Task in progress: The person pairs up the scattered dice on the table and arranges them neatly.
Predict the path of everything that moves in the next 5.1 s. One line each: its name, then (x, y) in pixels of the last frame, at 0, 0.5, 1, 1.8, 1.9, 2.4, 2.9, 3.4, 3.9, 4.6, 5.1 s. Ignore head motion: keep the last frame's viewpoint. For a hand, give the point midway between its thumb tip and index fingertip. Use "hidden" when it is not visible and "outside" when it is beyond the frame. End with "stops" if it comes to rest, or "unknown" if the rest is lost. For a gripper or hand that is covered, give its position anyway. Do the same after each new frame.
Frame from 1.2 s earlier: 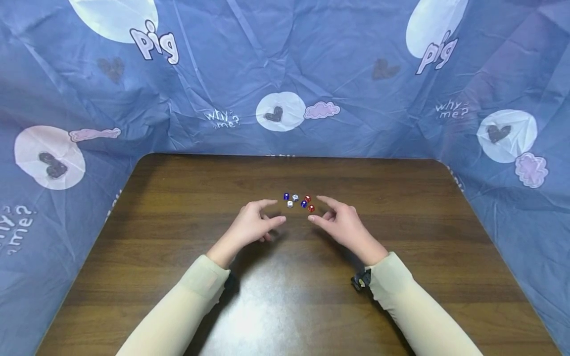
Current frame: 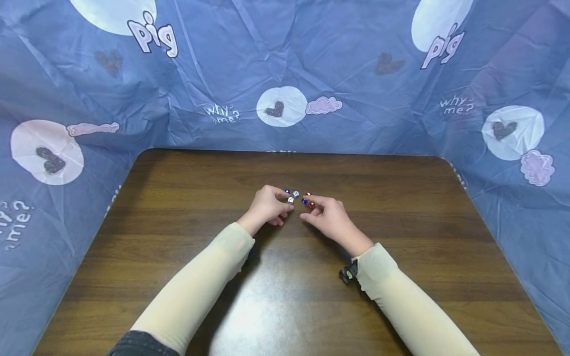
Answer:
white die: (290, 200) (291, 200) (291, 202) (288, 214) (286, 219) (284, 228) stops
left hand: (289, 201) (291, 202) (290, 203) (288, 216) (286, 221) (282, 230) stops
right hand: (299, 205) (298, 205) (299, 205) (299, 206) (299, 206) (297, 205) (295, 189) (290, 191) (291, 195) (293, 196) (295, 204)

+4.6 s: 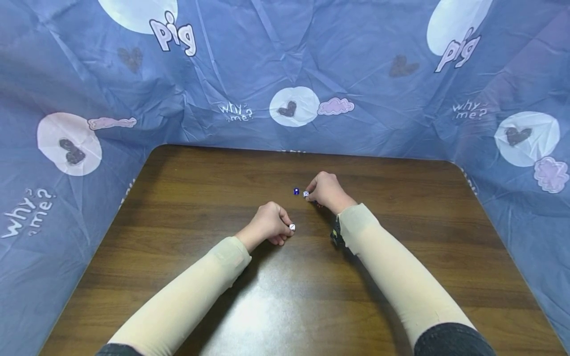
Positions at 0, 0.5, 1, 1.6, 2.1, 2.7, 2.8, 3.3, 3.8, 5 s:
white die: (306, 195) (308, 204) (306, 227) (300, 229) stops
left hand: (291, 230) (290, 230) (291, 230) (292, 232) (293, 232) (293, 232) (294, 232) (293, 232) (292, 229) (295, 190)
right hand: (302, 196) (304, 204) (301, 226) (296, 229) stops

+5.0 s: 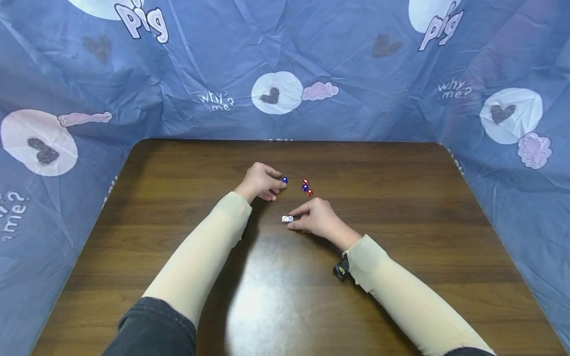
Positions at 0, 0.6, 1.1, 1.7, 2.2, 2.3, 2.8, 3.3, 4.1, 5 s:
blue die: (285, 180) (285, 180) (282, 186) (284, 205) stops
left hand: (282, 180) (284, 183) (281, 188) (282, 206) stops
right hand: (285, 219) (285, 220) (285, 220) (285, 220) (285, 219) (286, 219) (291, 208) (295, 183) (300, 186) (299, 189)

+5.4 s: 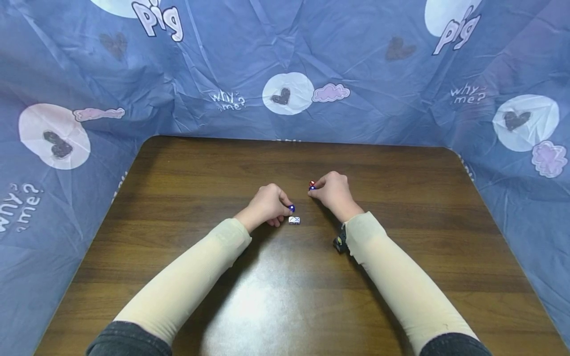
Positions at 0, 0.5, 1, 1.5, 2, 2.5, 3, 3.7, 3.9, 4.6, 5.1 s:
blue die: (312, 188) (312, 193) (304, 205) (298, 209) stops
left hand: (290, 210) (290, 210) (290, 210) (291, 211) (292, 211) (291, 211) (291, 210) (284, 200) (288, 192) (305, 182) (310, 184)
right hand: (307, 190) (307, 194) (299, 206) (294, 209) (293, 209) (293, 209) (293, 209) (296, 208) (298, 209) (301, 210) (302, 210)

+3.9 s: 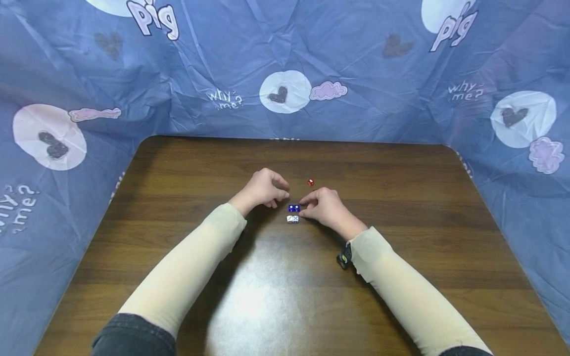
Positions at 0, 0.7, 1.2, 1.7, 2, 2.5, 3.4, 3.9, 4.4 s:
red die: (311, 183) (311, 183) (311, 181) (311, 182) (310, 181) (307, 183) (291, 196) stops
left hand: (286, 191) (303, 180) (309, 183) (308, 184) (308, 185) (304, 187) (290, 198) stops

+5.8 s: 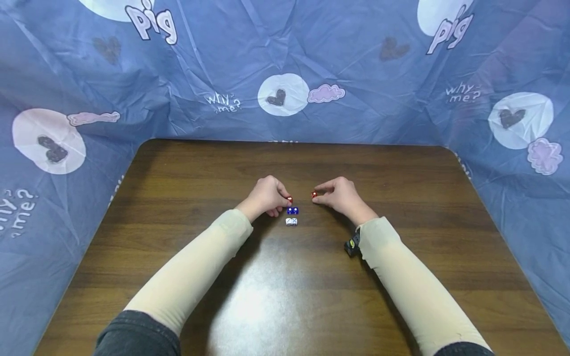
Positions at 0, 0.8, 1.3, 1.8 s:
red die: (314, 195) (314, 195) (300, 198) hidden
right hand: (310, 194) (309, 196) (297, 198) unknown

